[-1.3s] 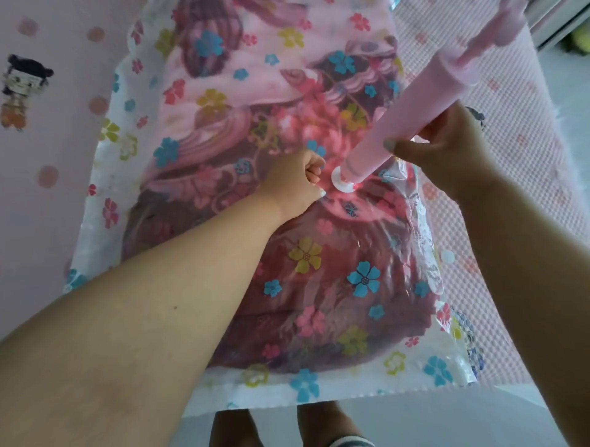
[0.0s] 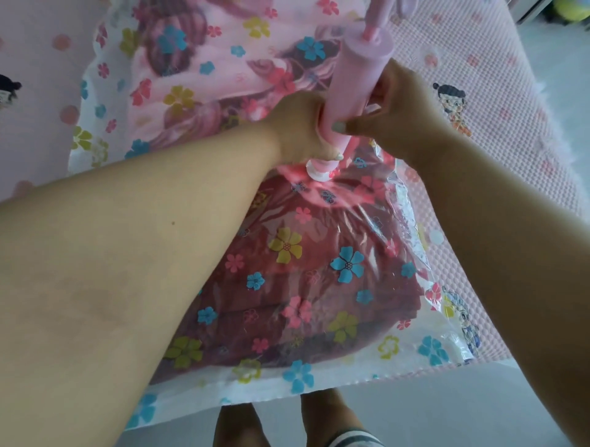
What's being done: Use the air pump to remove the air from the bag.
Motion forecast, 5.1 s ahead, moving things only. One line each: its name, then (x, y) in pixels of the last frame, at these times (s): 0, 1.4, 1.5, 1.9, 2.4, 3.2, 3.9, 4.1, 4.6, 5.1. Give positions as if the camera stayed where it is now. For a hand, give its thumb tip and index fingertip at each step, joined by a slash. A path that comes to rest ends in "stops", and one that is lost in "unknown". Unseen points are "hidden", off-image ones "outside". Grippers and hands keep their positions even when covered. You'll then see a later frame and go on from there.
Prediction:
pink hand air pump: (355, 78) (356, 108) (354, 109) (384, 161) (370, 206) (375, 192) (381, 205) (365, 202) (380, 217) (391, 225)
left hand: (338, 155)/(338, 130) (327, 108)/(335, 87) (332, 48)/(339, 90) (370, 147)/(375, 166) (356, 177)/(365, 202) (368, 163)/(371, 197) (363, 168)/(355, 180) (356, 162)/(360, 197) (382, 151)/(368, 195) (379, 158)/(365, 195)
right hand: (334, 131)/(351, 81) (332, 145)/(351, 115) (341, 155)/(352, 132) (527, 68)/(431, 112) (441, 218)/(400, 287) (418, 190)/(441, 253) (452, 217)/(488, 287) (399, 196)/(420, 247) (451, 187)/(437, 290) (498, 229)/(479, 349)

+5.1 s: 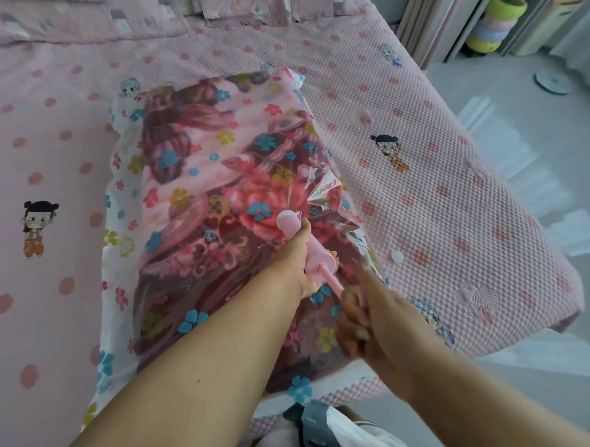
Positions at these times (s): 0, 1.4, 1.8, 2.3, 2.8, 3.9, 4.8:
pink hand air pump: (320, 260) (324, 260) (320, 255) (321, 250) (324, 247) stops
left hand: (313, 216)/(316, 240) (306, 215)/(314, 237) (304, 214)/(311, 236) (304, 212)/(316, 235) (302, 212)/(319, 239) (304, 218)/(321, 238) (300, 212)/(310, 233)
right hand: (348, 256)/(359, 322) (388, 251)/(380, 331) (384, 238)/(376, 319) (378, 226)/(369, 298) (366, 222)/(357, 276) (380, 228)/(374, 299) (384, 213)/(384, 292)

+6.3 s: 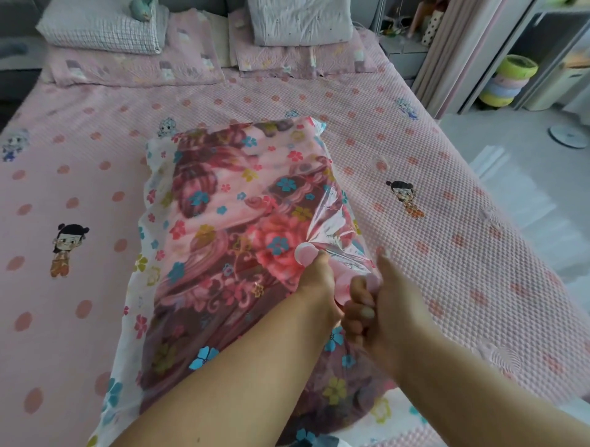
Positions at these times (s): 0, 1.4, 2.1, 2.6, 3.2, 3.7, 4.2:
pink hand air pump: (343, 281) (342, 279) (351, 286) (347, 284) (344, 286) (348, 290) (353, 289)
left hand: (323, 248)/(341, 272) (325, 249)/(333, 273) (325, 260)/(331, 264) (324, 254)/(336, 268) (322, 251)/(332, 268) (325, 257)/(328, 266) (325, 256)/(333, 265)
right hand: (377, 250)/(375, 304) (378, 248)/(382, 300) (412, 261)/(405, 329) (397, 254)/(389, 315) (385, 250)/(384, 313) (402, 260)/(401, 333) (424, 260)/(423, 339)

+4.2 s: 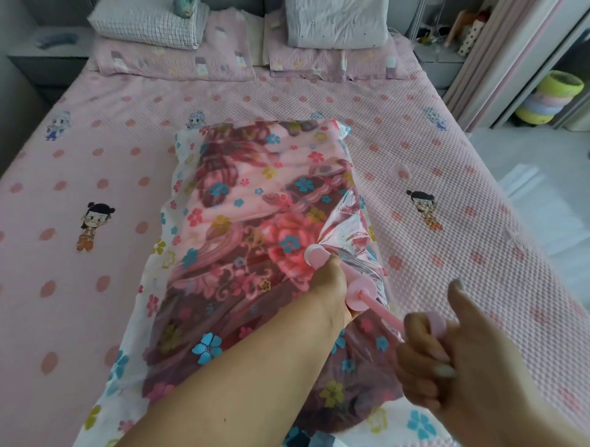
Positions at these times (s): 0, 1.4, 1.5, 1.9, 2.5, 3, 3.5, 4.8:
right hand: (435, 267)/(425, 347) (444, 270)/(435, 354) (413, 261)/(409, 324) (431, 265)/(425, 338) (395, 250)/(396, 303) (395, 255)/(396, 317) (425, 261)/(426, 331) (411, 262)/(412, 325)

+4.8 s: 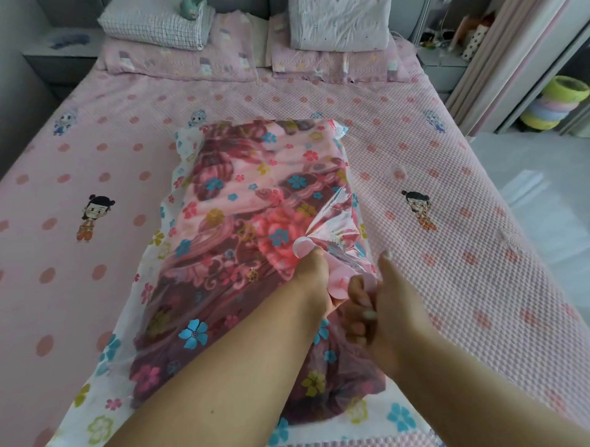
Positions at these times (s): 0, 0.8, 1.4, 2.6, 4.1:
right hand: (381, 249)/(376, 308) (378, 247)/(368, 296) (401, 247)/(393, 312) (386, 236)/(380, 291) (408, 262)/(408, 337)

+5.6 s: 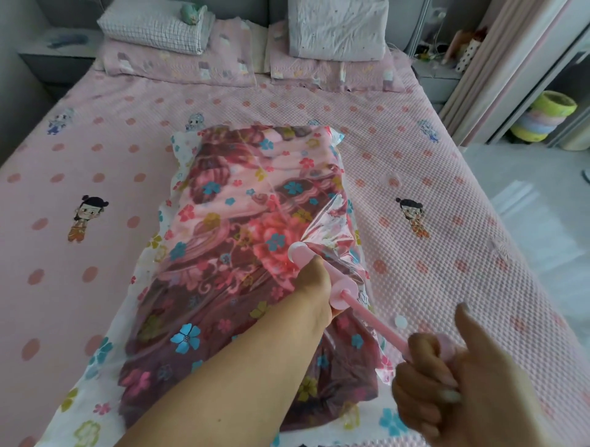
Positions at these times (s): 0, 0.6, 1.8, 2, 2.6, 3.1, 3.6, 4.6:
pink hand air pump: (345, 293) (340, 284) (341, 296) (333, 279) (341, 290) (342, 293) (338, 298) (342, 293)
left hand: (322, 263)/(328, 269) (315, 251)/(341, 270) (318, 266)/(330, 273) (305, 251)/(330, 276) (321, 257)/(327, 273) (322, 257)/(328, 272) (319, 257)/(323, 279) (320, 257)/(327, 272)
right hand: (426, 277)/(407, 358) (394, 258)/(385, 313) (415, 280)/(388, 347) (380, 252)/(371, 306) (408, 270)/(399, 340) (422, 266)/(405, 336) (410, 273)/(397, 349) (425, 270)/(392, 340)

